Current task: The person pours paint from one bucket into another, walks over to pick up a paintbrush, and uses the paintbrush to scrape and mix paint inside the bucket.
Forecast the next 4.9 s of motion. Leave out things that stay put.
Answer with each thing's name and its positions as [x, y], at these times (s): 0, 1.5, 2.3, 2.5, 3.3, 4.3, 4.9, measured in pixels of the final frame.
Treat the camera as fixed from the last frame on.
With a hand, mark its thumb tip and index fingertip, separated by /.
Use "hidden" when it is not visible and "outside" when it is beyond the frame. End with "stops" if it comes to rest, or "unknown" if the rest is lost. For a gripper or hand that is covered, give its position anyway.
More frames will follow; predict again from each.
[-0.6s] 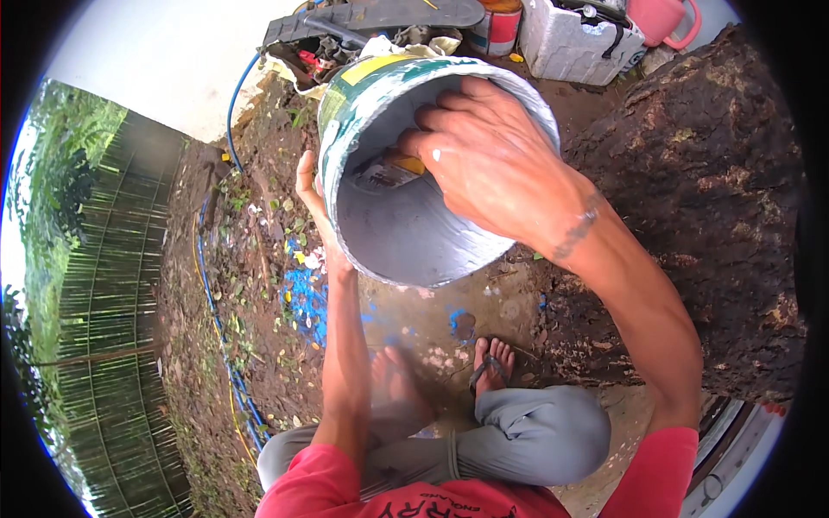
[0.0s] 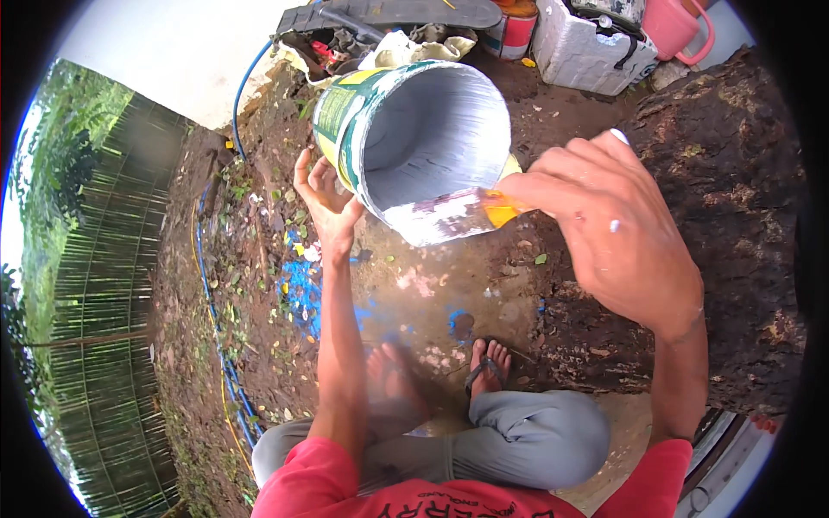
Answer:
green and white paint bucket: [412, 145] [440, 157] [428, 150] [442, 150] [356, 134] [448, 154] [392, 145]
yellow-handled paintbrush: [490, 207] [398, 140] [398, 135] [405, 122] [518, 206] hidden [549, 182]
left hand: [369, 193]/[304, 154] [371, 189]/[354, 165] [370, 193]/[349, 168] [376, 189]/[357, 164] [327, 197]/[308, 179] [390, 202]/[320, 140] [348, 191]/[294, 164]
right hand: [574, 215]/[532, 192] [427, 145]/[429, 139] [430, 155]/[430, 154] [430, 138]/[432, 140] [537, 224]/[530, 212] [434, 168]/[443, 173] [593, 194]/[567, 179]

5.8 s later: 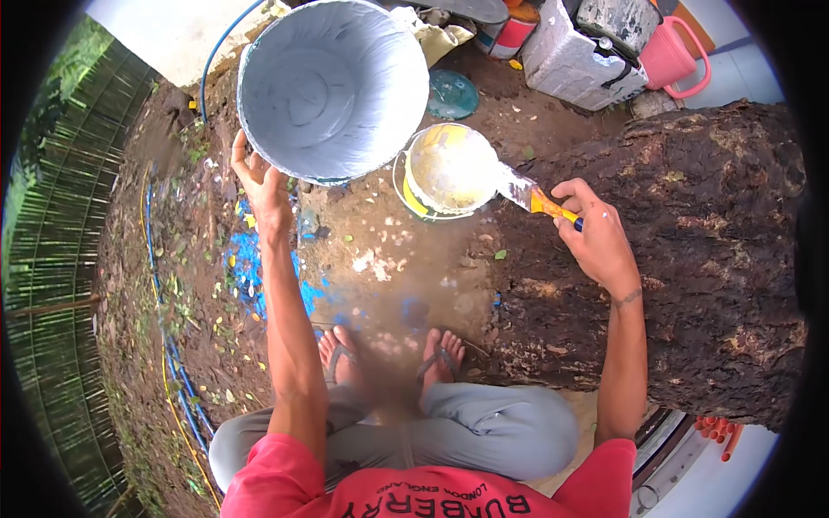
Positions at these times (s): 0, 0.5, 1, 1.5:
green and white paint bucket: [333, 93] [365, 118] [411, 138] [431, 135]
yellow-handled paintbrush: [536, 199] [581, 152] [380, 89] [417, 85]
left hand: [281, 159]/[243, 136] [295, 166]/[275, 146] [351, 169]/[311, 123] [362, 155]/[313, 102]
right hand: [567, 215]/[567, 194] [619, 205]/[611, 162] [406, 129]/[401, 110] [440, 127]/[429, 98]

